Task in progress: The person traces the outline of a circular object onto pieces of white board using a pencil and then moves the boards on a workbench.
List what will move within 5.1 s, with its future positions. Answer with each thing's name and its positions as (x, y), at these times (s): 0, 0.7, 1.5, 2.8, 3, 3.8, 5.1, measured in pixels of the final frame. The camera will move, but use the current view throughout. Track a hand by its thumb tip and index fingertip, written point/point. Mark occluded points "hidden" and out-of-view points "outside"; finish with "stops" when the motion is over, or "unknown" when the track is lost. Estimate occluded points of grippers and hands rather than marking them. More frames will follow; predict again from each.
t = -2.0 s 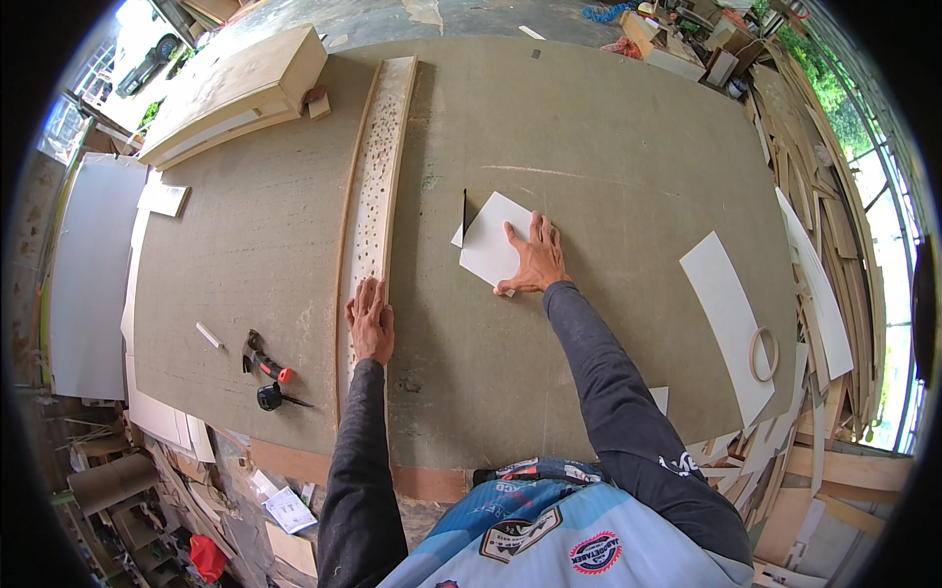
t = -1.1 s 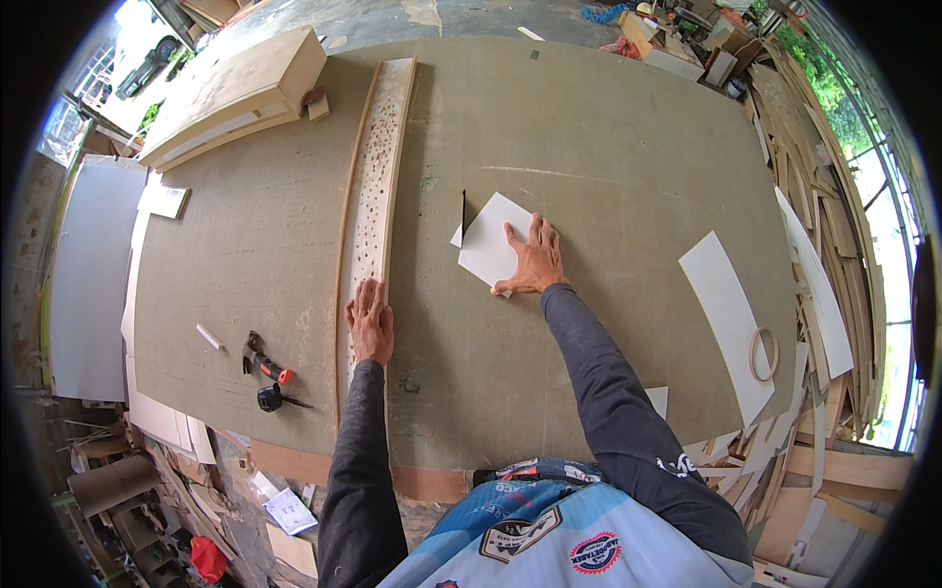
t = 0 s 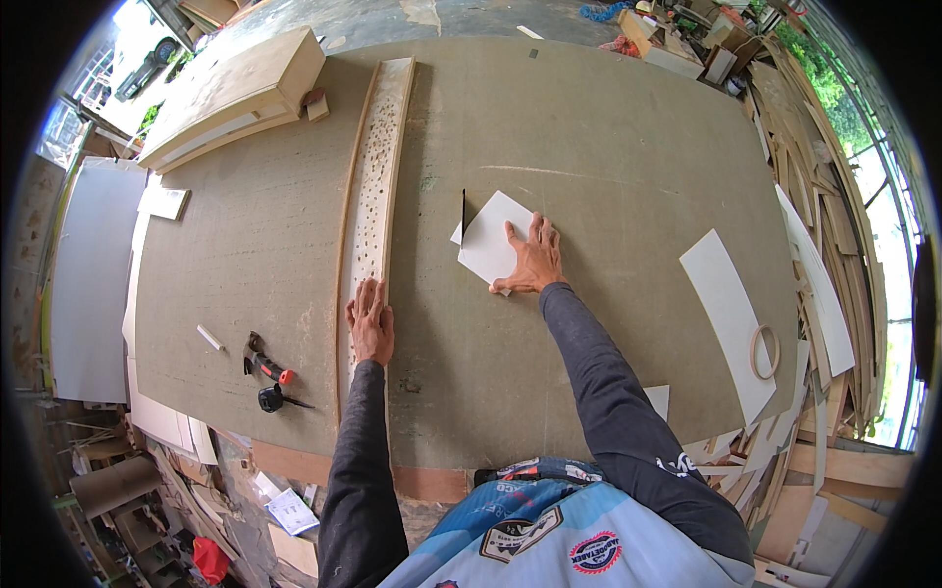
white board with trimmed corner: (500, 243) (501, 240) (501, 228) (469, 294) (455, 324) (463, 326) hidden
left hand: (386, 308)/(380, 281) (386, 307)/(380, 281) (386, 309)/(381, 282) (362, 314)/(355, 295) (357, 318)/(350, 300) (357, 332)/(351, 315) (363, 339)/(355, 320)
right hand: (498, 289)/(511, 221) (498, 287)/(512, 219) (496, 272)/(513, 207) (453, 341)/(484, 277) (451, 374)/(463, 305) (466, 374)/(468, 305) unknown

